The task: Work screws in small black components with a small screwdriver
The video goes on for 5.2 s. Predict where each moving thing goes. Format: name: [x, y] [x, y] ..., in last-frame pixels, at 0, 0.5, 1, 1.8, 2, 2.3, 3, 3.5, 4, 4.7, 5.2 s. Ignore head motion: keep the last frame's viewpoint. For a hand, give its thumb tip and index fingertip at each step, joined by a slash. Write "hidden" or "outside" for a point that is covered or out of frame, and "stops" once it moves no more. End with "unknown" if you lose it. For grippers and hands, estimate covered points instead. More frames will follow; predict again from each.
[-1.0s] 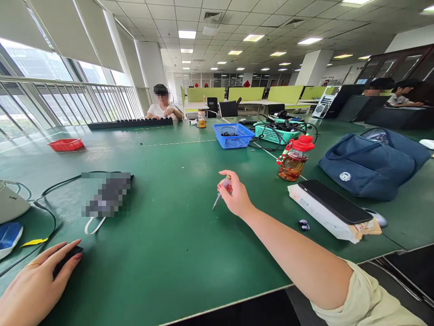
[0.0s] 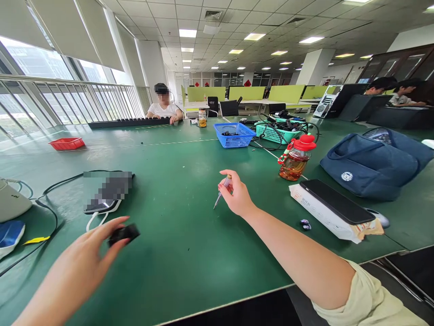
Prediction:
small clear-handled screwdriver: [222, 191] [222, 191] [218, 194] [216, 193] [216, 192] [215, 192] [211, 193] [214, 191] stops
black plastic switch housing: [124, 235] [209, 210] [206, 210] [206, 211] [205, 211] stops
left hand: [134, 235]/[135, 216] [209, 213]/[213, 198] [208, 214]/[211, 205] [206, 215]/[210, 203] [206, 215]/[210, 203] [207, 213]/[210, 206] [207, 212]/[211, 209] [208, 212]/[211, 207] [208, 212]/[211, 207] [207, 211]/[210, 204] [205, 209]/[209, 204]
right hand: [219, 186]/[219, 176] [219, 187]/[219, 176] [217, 193]/[217, 180] [214, 191]/[213, 178] [212, 191]/[213, 178] [210, 191]/[211, 179] [214, 193]/[206, 178] [213, 189]/[212, 178] [215, 189]/[213, 179] [217, 188]/[214, 177] [217, 187]/[216, 175]

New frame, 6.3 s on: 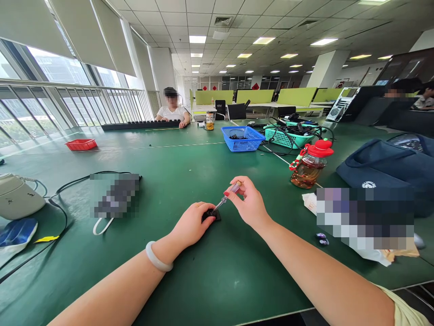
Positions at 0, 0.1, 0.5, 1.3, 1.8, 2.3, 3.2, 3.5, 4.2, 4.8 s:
small clear-handled screwdriver: [228, 195] [228, 195] [227, 195] [223, 202] [228, 197] [229, 196] [230, 196] [227, 199] [229, 197] [226, 202]
right hand: [225, 191]/[231, 186] [224, 191]/[231, 186] [228, 190]/[228, 181] [228, 199]/[218, 192] [231, 188]/[235, 185] [232, 185]/[237, 184] [236, 187]/[237, 181] [230, 191]/[230, 184] [224, 193]/[230, 187] [224, 201]/[222, 198]

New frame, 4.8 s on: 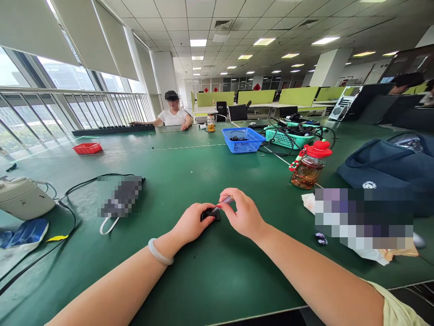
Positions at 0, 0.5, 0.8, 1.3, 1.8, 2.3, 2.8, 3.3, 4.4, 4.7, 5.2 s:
small clear-handled screwdriver: [224, 202] [223, 207] [223, 205] [228, 199] [222, 208] [229, 202] [227, 204] [226, 207] [222, 211] [225, 206] [227, 202]
right hand: [223, 202]/[221, 198] [222, 204]/[221, 206] [224, 204]/[223, 207] [230, 189]/[234, 187] [223, 205]/[223, 206] [232, 190]/[235, 188] [219, 222]/[214, 228] [227, 201]/[228, 201] [218, 213]/[216, 214] [221, 205]/[222, 206] [224, 201]/[227, 201]

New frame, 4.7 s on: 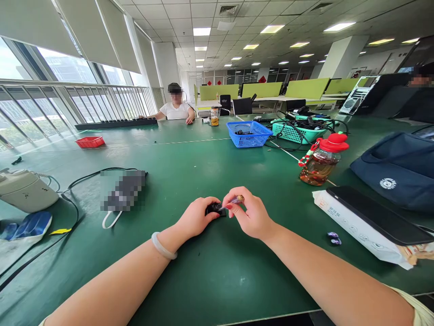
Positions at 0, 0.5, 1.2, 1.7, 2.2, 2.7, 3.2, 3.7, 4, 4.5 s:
small clear-handled screwdriver: [232, 203] [235, 198] [241, 191] [238, 194] [235, 193] [241, 186] [235, 194] stops
small black insert with metal contacts: hidden hidden hidden hidden [215, 200] [218, 190] stops
left hand: [217, 214]/[221, 207] [218, 214]/[220, 206] [217, 215]/[218, 205] [216, 214]/[218, 205] [216, 214]/[219, 197] [217, 214]/[218, 196] [216, 217]/[217, 206] stops
right hand: [228, 201]/[229, 202] [232, 197]/[235, 197] [241, 178]/[246, 182] [240, 180]/[245, 184] [238, 182]/[243, 185] [246, 175]/[251, 179] [235, 189]/[236, 184] [238, 184]/[240, 178] [232, 186]/[235, 185] [235, 185]/[239, 186]

